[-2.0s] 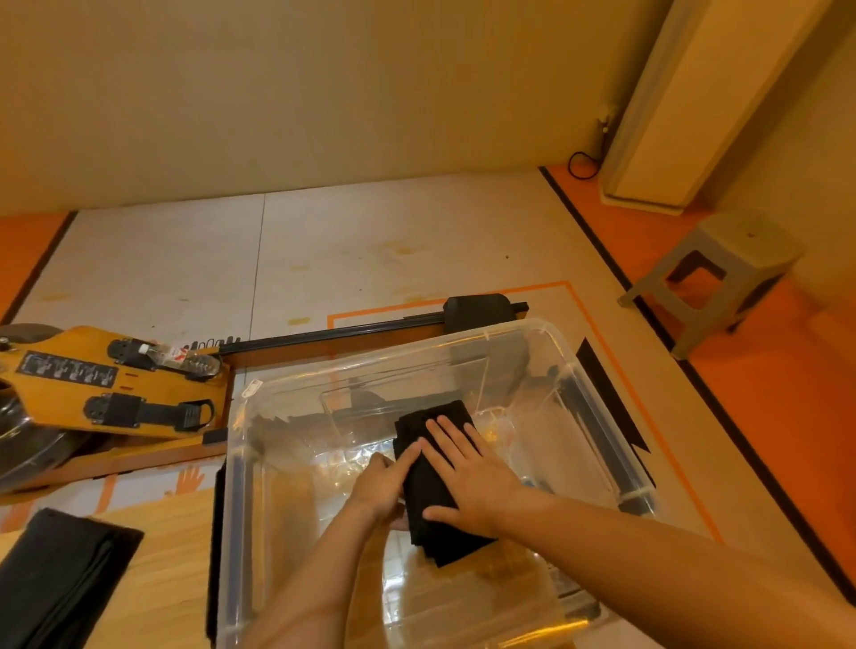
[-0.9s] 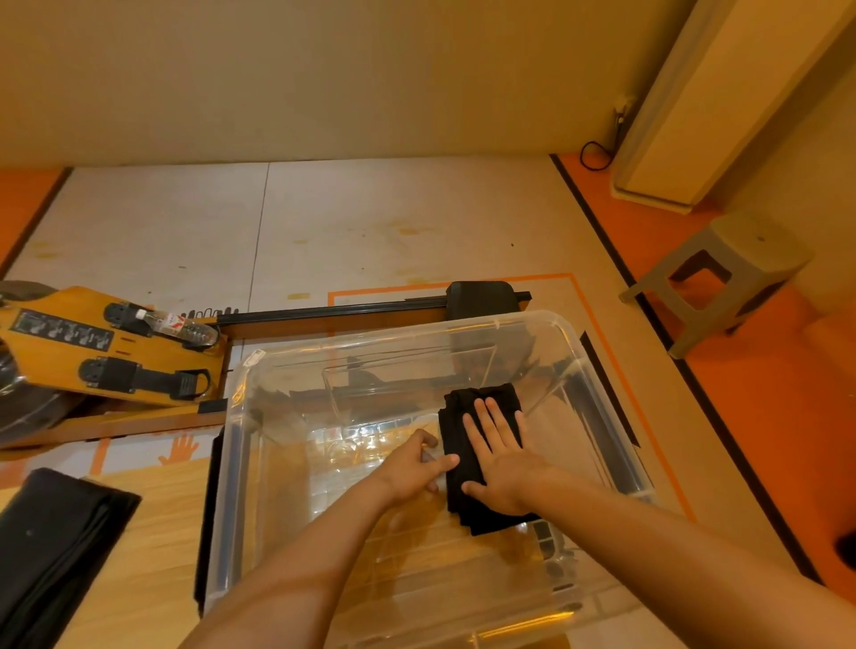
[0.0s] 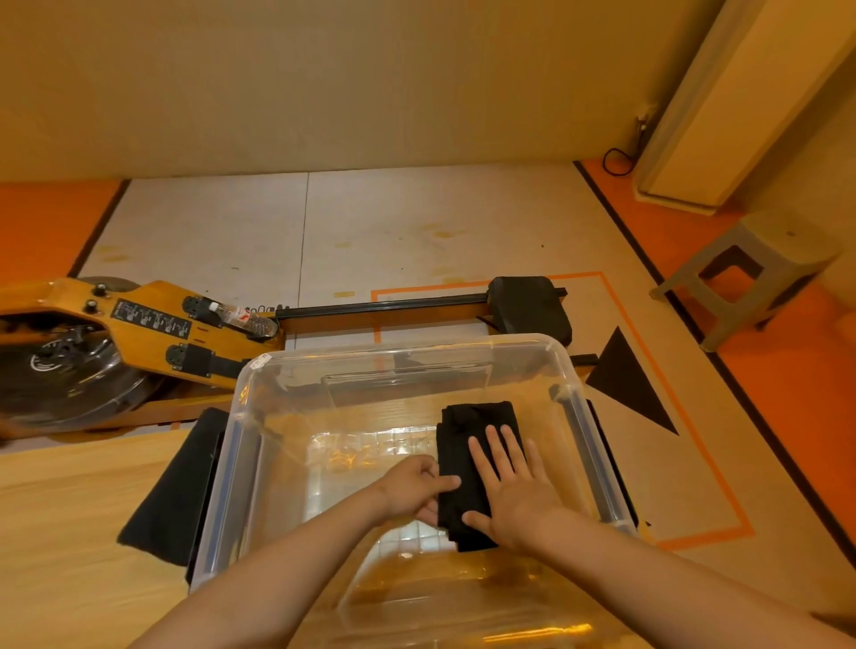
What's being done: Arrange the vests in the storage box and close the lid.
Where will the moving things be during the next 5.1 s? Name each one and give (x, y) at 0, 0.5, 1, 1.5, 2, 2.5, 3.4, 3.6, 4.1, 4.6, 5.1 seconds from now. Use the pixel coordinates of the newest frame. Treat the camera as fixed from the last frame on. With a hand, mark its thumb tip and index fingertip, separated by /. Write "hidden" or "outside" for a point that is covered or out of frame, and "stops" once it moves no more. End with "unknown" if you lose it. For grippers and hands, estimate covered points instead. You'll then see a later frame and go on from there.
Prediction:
folded black vest: (178, 492) (178, 492) (178, 492) (178, 492) (228, 474) (244, 468) (73, 526) (16, 494) (287, 408) (392, 467) (392, 491)
left hand: (456, 481)/(447, 485) (456, 488)/(439, 489) (307, 448)/(302, 397) (75, 491)/(53, 444) (122, 485)/(119, 460) (169, 499)/(171, 487) outside/(12, 529) outside (221, 413)/(269, 401) (376, 454)/(374, 455) (373, 482)/(362, 477)
right hand: (463, 507)/(480, 432) (463, 518)/(470, 444) (356, 484)/(359, 401) outside/(55, 435) (143, 484)/(202, 430) (189, 499)/(244, 454) outside/(114, 468) outside (265, 391)/(289, 367) (387, 461)/(397, 444) (402, 447)/(425, 439)

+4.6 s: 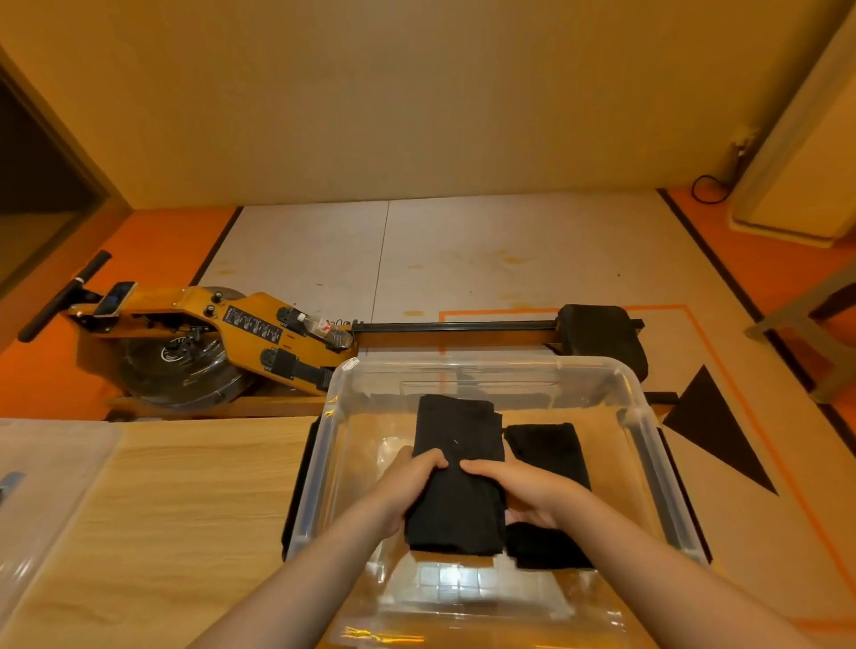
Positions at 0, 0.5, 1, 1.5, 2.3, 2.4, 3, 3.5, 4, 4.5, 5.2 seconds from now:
folded black vest: (548, 482) (548, 482) (548, 482) (548, 482) (548, 482) (548, 482) (548, 482) (548, 482) (556, 500) (464, 517) (303, 513)
folded black vest: (456, 474) (454, 498) (459, 491) (462, 493) (468, 492) (468, 490) (465, 495) (465, 495) (466, 502) (375, 520) (217, 515)
clear plastic storage box: (492, 506) (492, 506) (492, 506) (492, 506) (492, 506) (492, 506) (492, 506) (484, 507) (487, 498) (379, 523) (195, 523)
left hand: (445, 456)/(441, 458) (438, 485)/(427, 480) (448, 475)/(434, 468) (439, 461)/(433, 459) (450, 462)/(437, 460) (449, 461)/(436, 458) (351, 450)/(320, 392) (333, 468)/(321, 412) (329, 468)/(310, 418) (210, 494)/(205, 468) outside/(3, 499)
right hand: (455, 464)/(463, 451) (466, 455)/(488, 452) (470, 468)/(503, 444) (432, 529)/(443, 450) (444, 521)/(452, 450) (446, 503)/(451, 434) (583, 454)/(636, 410) (569, 501)/(618, 472) (625, 502)/(669, 478) (521, 496)/(554, 470) (324, 486)/(356, 468)

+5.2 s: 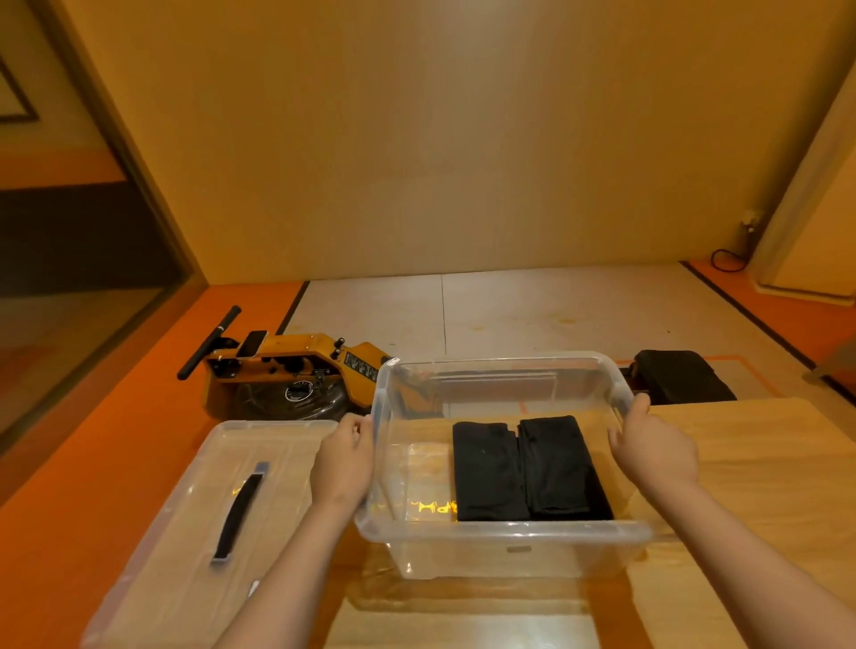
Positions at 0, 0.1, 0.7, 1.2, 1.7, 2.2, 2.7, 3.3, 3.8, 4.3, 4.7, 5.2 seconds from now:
clear plastic storage box: (503, 462) (496, 465) (490, 478) stops
clear plastic lid with black handle: (238, 515) (238, 515) (229, 521) (222, 525) (287, 354) (467, 406) (481, 417) (492, 432) stops
left hand: (366, 414)/(371, 434) (324, 433)/(327, 435) (242, 537)/(216, 537) (226, 534)/(209, 549) (280, 364)/(274, 359) (452, 404)/(452, 382) (469, 414)/(469, 391) (489, 433)/(483, 410) (428, 412)/(440, 385) (376, 414)/(363, 372) (375, 412)/(331, 423) (367, 431)/(342, 425)
right hand: (616, 421)/(640, 405) (612, 425)/(636, 407) (610, 434)/(630, 416) (612, 439)/(632, 416) (594, 426)/(625, 422) (619, 400)/(611, 424) (614, 405)/(611, 445) (619, 429)/(616, 444) (611, 432)/(620, 447) (612, 433)/(628, 444) (613, 433)/(657, 450) (619, 436)/(651, 449)

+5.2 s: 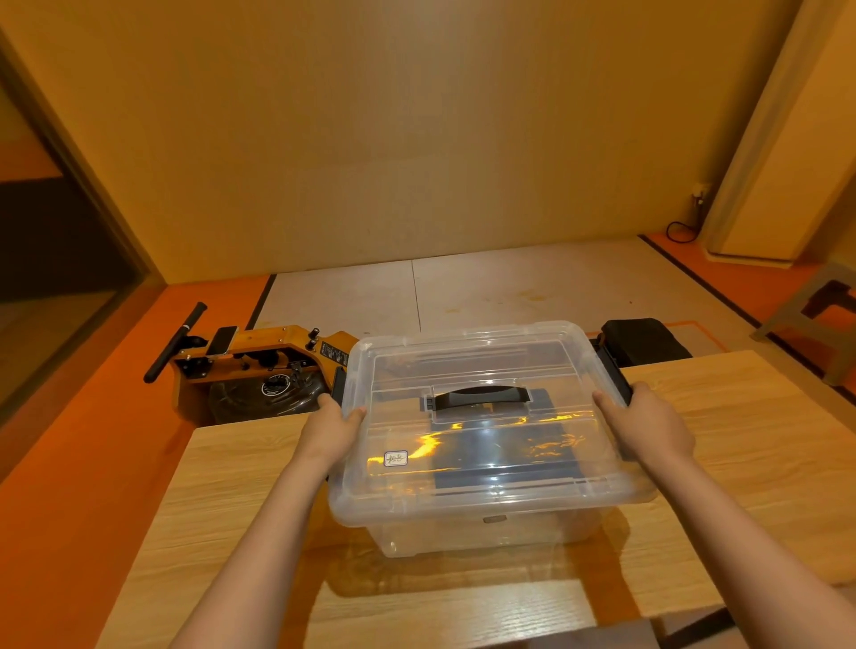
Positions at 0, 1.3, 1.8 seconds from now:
folded black vest: (535, 440) (535, 440) (549, 463)
folded black vest: (467, 446) (467, 446) (476, 473)
clear plastic storage box: (486, 448) (484, 450) (497, 464)
left hand: (360, 406)/(334, 403) (365, 404)/(351, 375) (369, 425)/(358, 385)
right hand: (600, 391)/(630, 401) (598, 391)/(618, 365) (610, 392)/(621, 353)

